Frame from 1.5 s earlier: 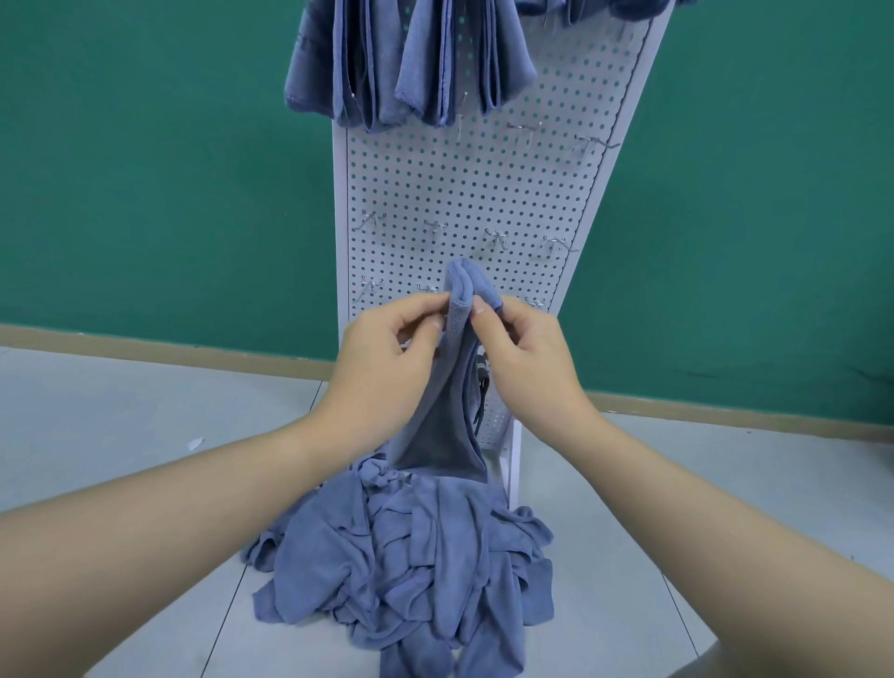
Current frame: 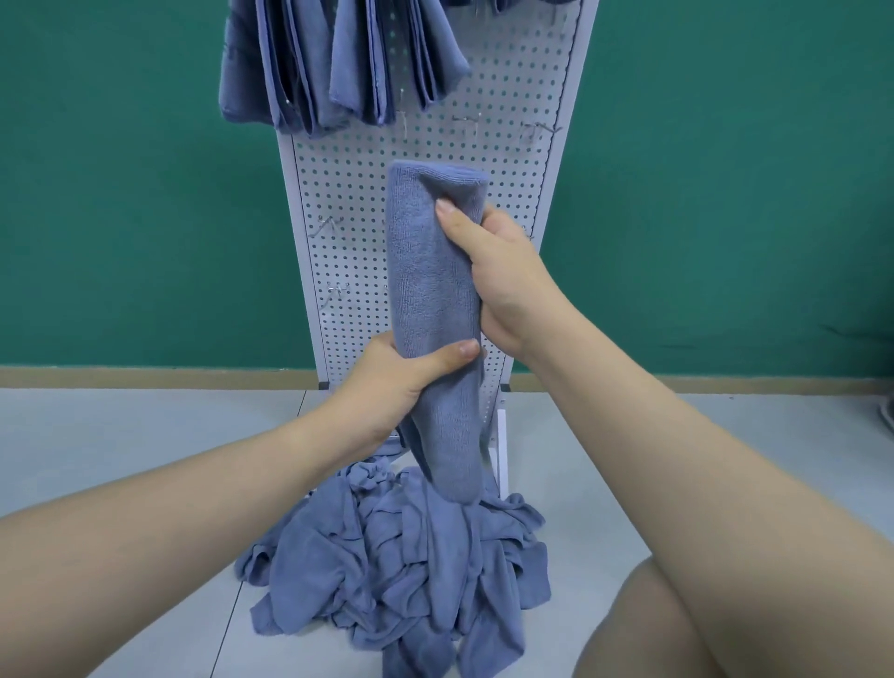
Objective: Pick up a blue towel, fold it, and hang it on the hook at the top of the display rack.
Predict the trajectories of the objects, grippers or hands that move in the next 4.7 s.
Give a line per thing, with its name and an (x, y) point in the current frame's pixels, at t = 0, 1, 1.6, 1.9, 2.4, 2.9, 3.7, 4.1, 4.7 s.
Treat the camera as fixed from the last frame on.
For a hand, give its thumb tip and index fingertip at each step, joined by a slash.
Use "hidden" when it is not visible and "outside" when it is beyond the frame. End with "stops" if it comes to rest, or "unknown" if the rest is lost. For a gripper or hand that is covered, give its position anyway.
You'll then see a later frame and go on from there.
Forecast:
blue towel: (437, 319) (486, 306) (493, 324) (476, 320) (456, 351) (428, 329) (406, 314) (441, 321) (490, 271)
left hand: (481, 346)/(461, 337) (478, 424)/(464, 433) (467, 424)/(464, 411) (478, 339)/(482, 325) (460, 343)/(461, 342) (441, 311)/(446, 314) (415, 283)/(440, 286) (437, 293)/(417, 269) (486, 272)/(496, 233)
right hand: (438, 213)/(428, 223) (543, 193)/(526, 197) (540, 222)/(523, 233) (507, 233)/(493, 251) (544, 287)/(541, 296) (509, 318)/(504, 330) (461, 310)/(450, 247) (484, 298)/(473, 259) (508, 259)/(522, 279)

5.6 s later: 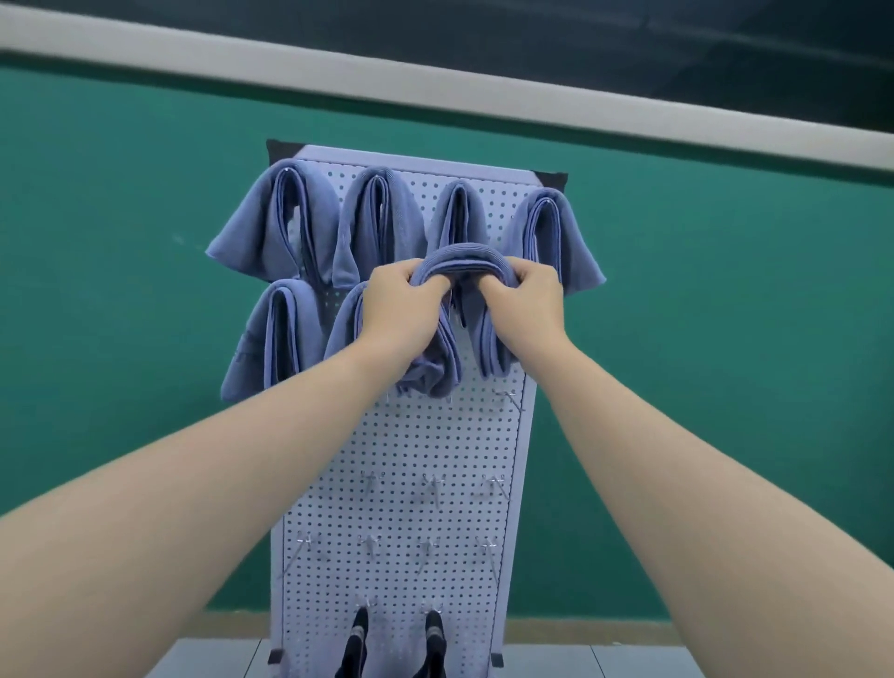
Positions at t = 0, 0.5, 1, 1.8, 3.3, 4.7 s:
blue towel: (461, 296) (453, 314) (449, 328) (443, 344) hidden (396, 496)
left hand: (439, 280)/(421, 299) (430, 310)/(429, 317) (431, 325)/(447, 310) (426, 376)/(430, 390) outside (349, 639)/(354, 642)
right hand: (489, 282)/(510, 293) (475, 299)/(467, 310) (467, 319)/(478, 333) (463, 375)/(475, 391) outside outside

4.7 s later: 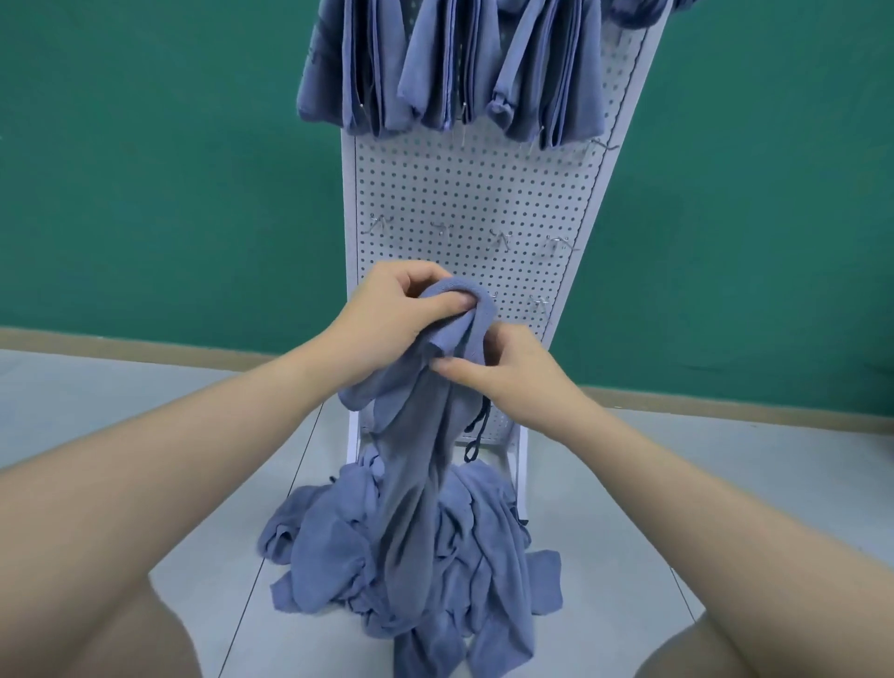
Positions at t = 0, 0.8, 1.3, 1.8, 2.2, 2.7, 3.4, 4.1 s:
blue towel with lettering: (423, 426) (464, 390) (468, 440) (462, 422) (451, 417) (454, 418) (458, 415) (431, 407)
left hand: (464, 298)/(466, 302) (459, 349)/(464, 345) (496, 384)/(493, 391) (493, 389)/(478, 375) (463, 348)/(469, 345) (470, 357)/(473, 346) (468, 354)/(472, 347) (404, 346)/(403, 340)
right hand: (436, 360)/(446, 361) (451, 371)/(469, 383) (488, 339)/(492, 348) (492, 376)/(480, 378) (476, 379)/(473, 382) (474, 364)/(470, 371) (496, 354)/(521, 380) (524, 347)/(526, 379)

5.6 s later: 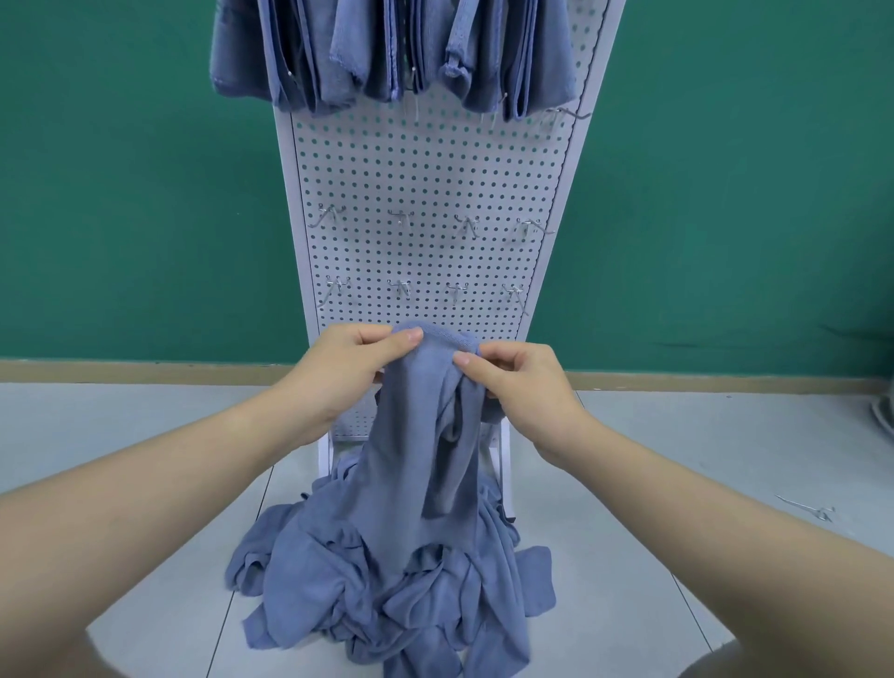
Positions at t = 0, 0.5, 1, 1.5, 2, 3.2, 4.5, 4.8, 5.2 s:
blue towel with lettering: (422, 440) (408, 413) (430, 395) (435, 411) (426, 372) (412, 372) (423, 365) (437, 381) (438, 376)
left hand: (416, 335)/(423, 359) (315, 296)/(317, 318) (332, 287)/(347, 307) (347, 309)/(357, 314) (319, 259)/(314, 308) (306, 255)/(312, 305) (304, 255)/(307, 303) (324, 299)/(329, 298) (320, 279)/(324, 292)
right hand: (457, 355)/(465, 382) (522, 337)/(521, 364) (545, 316)/(535, 311) (558, 315)/(559, 335) (565, 290)/(561, 312) (545, 310)/(538, 312) (554, 285)/(543, 309) (556, 309)/(541, 306) (562, 302)/(548, 310)

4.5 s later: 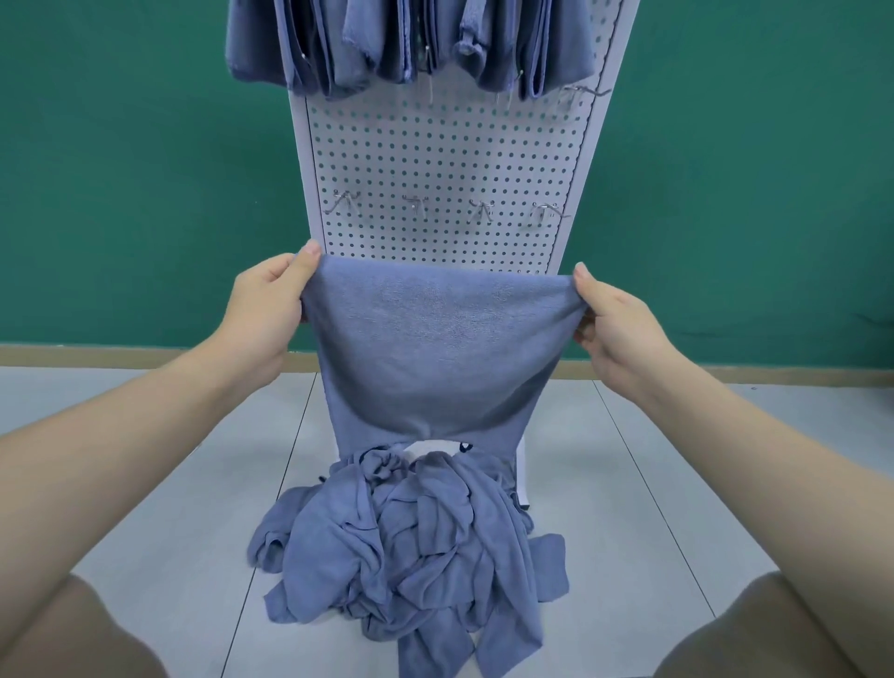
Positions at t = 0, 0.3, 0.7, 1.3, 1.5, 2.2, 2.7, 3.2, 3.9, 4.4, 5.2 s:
blue towel with lettering: (436, 350) (450, 365) (451, 360) (460, 389) (454, 403) (444, 433) (448, 450) (453, 455) (477, 409) (454, 409) (456, 414)
left hand: (318, 239)/(322, 287) (338, 284)/(344, 282) (334, 263)/(338, 276) (352, 332)/(349, 332) (346, 338)/(328, 340) (415, 330)/(387, 332) (449, 352)/(444, 357) (441, 356)/(461, 348) (434, 397)/(422, 393) (414, 358)/(386, 369) (416, 356)/(386, 359)
right hand: (570, 269)/(558, 293) (571, 293)/(556, 290) (578, 286)/(563, 294) (575, 315)/(580, 313) (572, 343)/(570, 347) (497, 334)/(492, 356) (461, 351)/(454, 366) (459, 339)/(453, 362) (496, 310)/(488, 331) (516, 330)/(507, 350) (521, 319)/(512, 340)

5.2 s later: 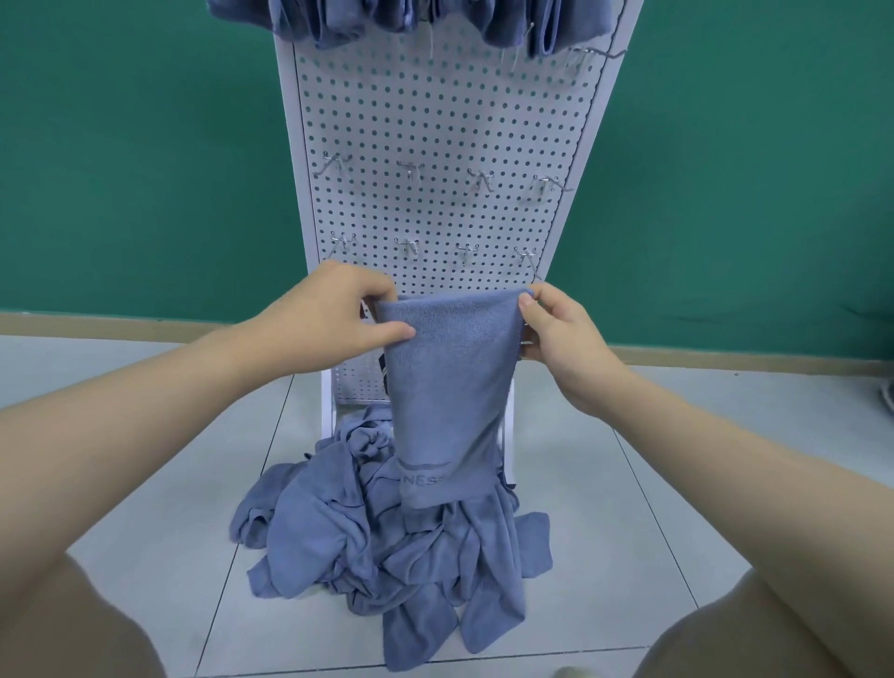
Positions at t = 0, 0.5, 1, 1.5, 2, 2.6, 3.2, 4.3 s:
blue towel with lettering: (450, 391) (463, 358) (434, 363) (420, 365) (422, 379) (436, 374) (445, 364) (447, 369)
left hand: (409, 331)/(378, 333) (426, 285)/(445, 291) (433, 285)/(424, 278) (414, 302)/(407, 285) (429, 303)/(401, 318) (439, 303)/(409, 322) (453, 311)/(460, 303) (465, 331)/(468, 317)
right hand: (520, 295)/(510, 317) (538, 259)/(534, 289) (456, 291)/(449, 293) (458, 306)/(458, 321) (460, 291)/(494, 337) (463, 296)/(502, 334) (467, 283)/(462, 324) (456, 289)/(450, 291)

